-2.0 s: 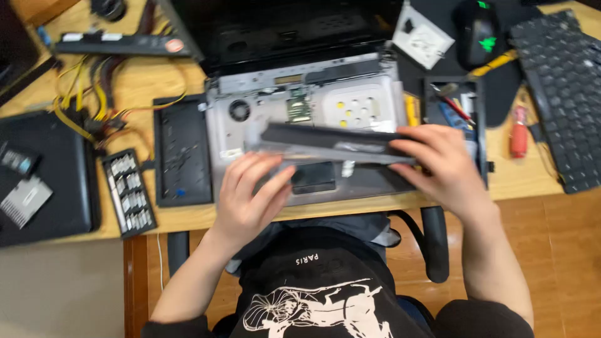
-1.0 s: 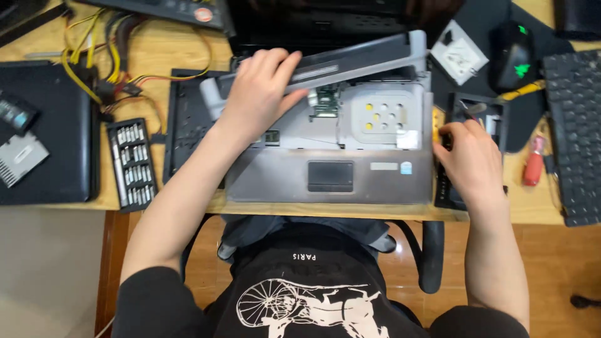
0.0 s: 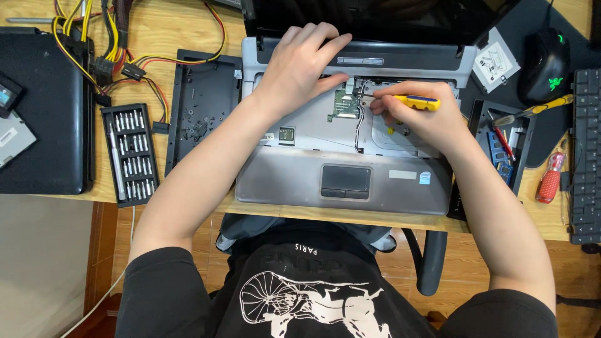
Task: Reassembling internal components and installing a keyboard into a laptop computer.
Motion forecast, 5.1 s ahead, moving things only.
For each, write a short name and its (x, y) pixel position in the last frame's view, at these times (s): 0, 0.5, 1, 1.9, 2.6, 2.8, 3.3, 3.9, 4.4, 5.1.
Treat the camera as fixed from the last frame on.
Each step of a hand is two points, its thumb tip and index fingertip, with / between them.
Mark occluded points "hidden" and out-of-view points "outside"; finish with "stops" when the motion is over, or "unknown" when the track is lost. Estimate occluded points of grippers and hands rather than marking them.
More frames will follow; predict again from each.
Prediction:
yellow and blue screwdriver: (406, 101) (404, 96) (392, 98) (418, 93) (404, 101) (406, 99) (406, 94) (405, 94) (403, 97) (411, 96)
left hand: (342, 80)/(348, 38) (343, 80)/(348, 38) (344, 82)/(348, 39) (343, 84)/(350, 40) (341, 85)/(350, 43) (340, 85)/(349, 43) (340, 84)/(349, 41) (339, 84)/(348, 41) (330, 90)/(349, 83) (325, 91)/(348, 91)
right hand: (387, 102)/(377, 98) (386, 97)/(377, 98) (375, 98)/(365, 98) (397, 93)/(387, 95) (378, 103)/(370, 98) (380, 100)/(372, 95) (384, 93)/(373, 91) (381, 93)/(370, 93) (378, 97)/(369, 94) (384, 92)/(373, 98)

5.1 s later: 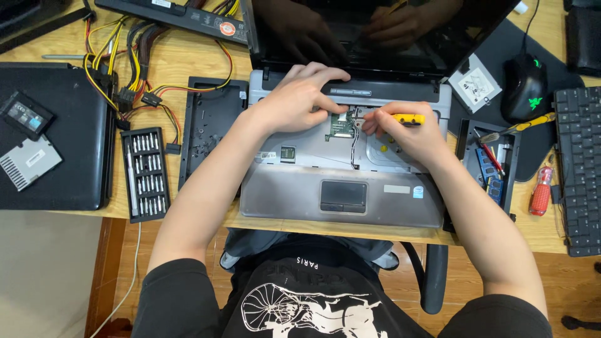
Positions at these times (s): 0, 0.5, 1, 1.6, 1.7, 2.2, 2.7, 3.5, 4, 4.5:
gray and black hinge cover strip: (352, 90) (355, 92) (355, 94) (247, 90) stops
yellow and blue screwdriver: (397, 118) (391, 121) (401, 120) outside outside (575, 202) outside (427, 180) (408, 144) (412, 104)
black laptop keyboard: (580, 171) (580, 171) (580, 171) (580, 171) (580, 171) (545, 151) (570, 164) (329, 112) (325, 84) (356, 57)
left hand: (323, 115)/(343, 115) (326, 114)/(347, 116) (326, 115)/(347, 116) (355, 127)/(375, 116) (367, 172)/(390, 159) (407, 275)/(435, 272) (425, 273)/(450, 272) (323, 165)/(328, 146) (328, 155)/(338, 145) (329, 147)/(327, 142)
right hand: (376, 115)/(366, 121) (374, 116)/(363, 122) (382, 112)/(371, 121) (599, 159)/(580, 180) outside (534, 202)/outside (559, 224)/outside (386, 208)/(406, 130) (377, 171)/(389, 96) (382, 126)/(405, 58)

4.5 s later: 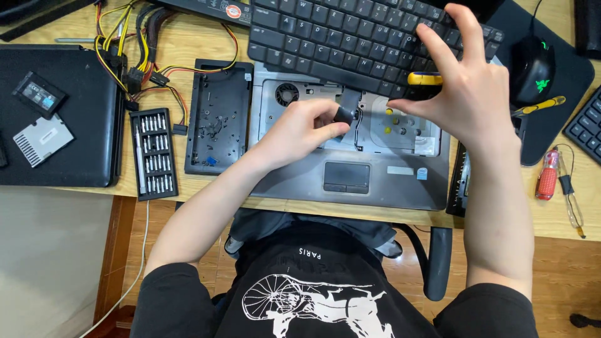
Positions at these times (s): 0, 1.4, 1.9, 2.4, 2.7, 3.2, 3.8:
yellow and blue screwdriver: (428, 80) (408, 117) (401, 123) (395, 119) (387, 120) (429, 100) (423, 103)
black laptop keyboard: (368, 42) (368, 56) (367, 50) (368, 51) (367, 52) (367, 54) (366, 60)
left hand: (345, 126)/(343, 123) (352, 98)/(349, 97) (355, 99)/(349, 98) (356, 101)/(348, 98) (357, 100)/(348, 98) (357, 108)/(347, 101) (355, 111)/(345, 105)
right hand: (397, 104)/(423, 32) (385, 116)/(379, 121) (382, 132)/(377, 127) (376, 122)/(368, 121) (369, 125)/(362, 125) (401, 101)/(394, 105) (399, 103)/(393, 105)

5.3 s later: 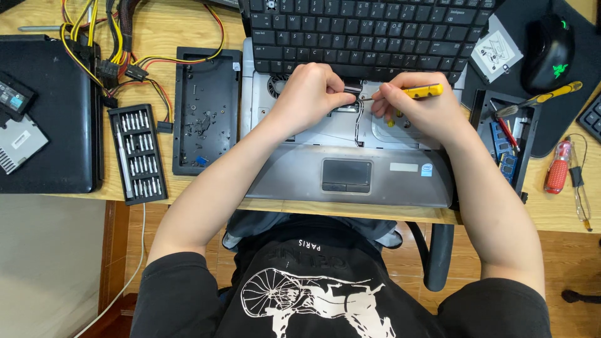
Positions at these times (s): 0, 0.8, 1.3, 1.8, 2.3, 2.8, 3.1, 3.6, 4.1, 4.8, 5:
yellow and blue screwdriver: (411, 93) (410, 94) (403, 103) (394, 102) (540, 33) (493, 39) (490, 45) (472, 87) (468, 98) (438, 108) (410, 123)
black laptop keyboard: (364, 36) (364, 37) (366, 37) (367, 37) (369, 29) (371, 44) (374, 51) (358, 88) (358, 102) (355, 106) (354, 107)
left hand: (350, 99)/(338, 93) (349, 101)/(338, 94) (347, 99)/(338, 92) (344, 99)/(339, 94) (344, 93)/(340, 86) (348, 93)/(334, 76) (270, 34)/(251, 5) (276, 87)/(252, 30) (285, 103)/(268, 51) (284, 112)/(294, 86) (292, 117)/(302, 86)
right hand: (383, 88)/(377, 99) (381, 86)/(375, 102) (376, 95)/(369, 109) (368, 97)/(360, 108) (498, 20)/(482, 52) (471, 39)/(469, 49) (469, 46)/(467, 53) (452, 88)/(463, 93) (448, 104)/(464, 102) (437, 111)/(442, 95) (415, 128)/(411, 98)

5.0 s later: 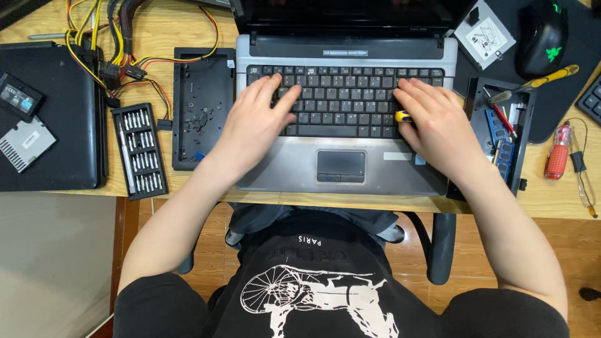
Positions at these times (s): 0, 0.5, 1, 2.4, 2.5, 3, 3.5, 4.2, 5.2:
gray and black hinge cover strip: (346, 50) (342, 50) (341, 46) (335, 44) (333, 44) (343, 36) (343, 36) (343, 36) hidden
yellow and blue screwdriver: (403, 116) (461, 75) (454, 98) (454, 51) (452, 49) (516, 76) (580, 103) hidden hidden
silver laptop: (344, 113) (344, 113) (344, 113) (344, 113) (344, 113) (344, 113) (344, 113) (344, 113) (335, 102)
left hand: (289, 116)/(296, 86) (236, 58)/(238, 42) (250, 67)/(262, 55) (358, 84)/(383, 51) (370, 87)/(380, 50) (394, 96)/(394, 51) (397, 87)/(401, 38) outside (170, 69)/(159, 21)
right hand: (408, 121)/(402, 92) (453, 83)/(452, 54) (453, 101)/(448, 59) (434, 63)/(456, 54) (433, 60)/(457, 52) (537, 13)/(544, 12) (573, 84)/(591, 75) outside outside/(576, 47)

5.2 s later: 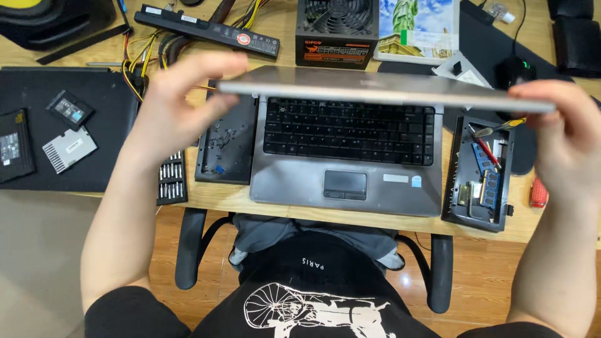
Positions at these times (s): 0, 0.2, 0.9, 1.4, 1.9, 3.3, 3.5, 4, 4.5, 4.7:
silver laptop: (349, 136) (349, 144) (351, 147) (351, 150) (426, 125) (355, 160) stops
left hand: (238, 100)/(240, 68) (241, 171)/(251, 145) (281, 222)/(284, 190) (352, 201)/(374, 172) (369, 210)/(395, 160) (310, 217)/(316, 210) (308, 214)/(320, 216) (301, 208)/(317, 218) (298, 209)/(317, 228) (306, 217)/(327, 235)
right hand: (541, 102)/(525, 103) (492, 171)/(487, 165) (439, 224)/(435, 208) (459, 215)/(459, 190) (469, 195)/(488, 162) (412, 151)/(425, 125) (412, 152)/(424, 127) (410, 151)/(419, 128) (429, 155)/(438, 133) (435, 157)/(443, 132)

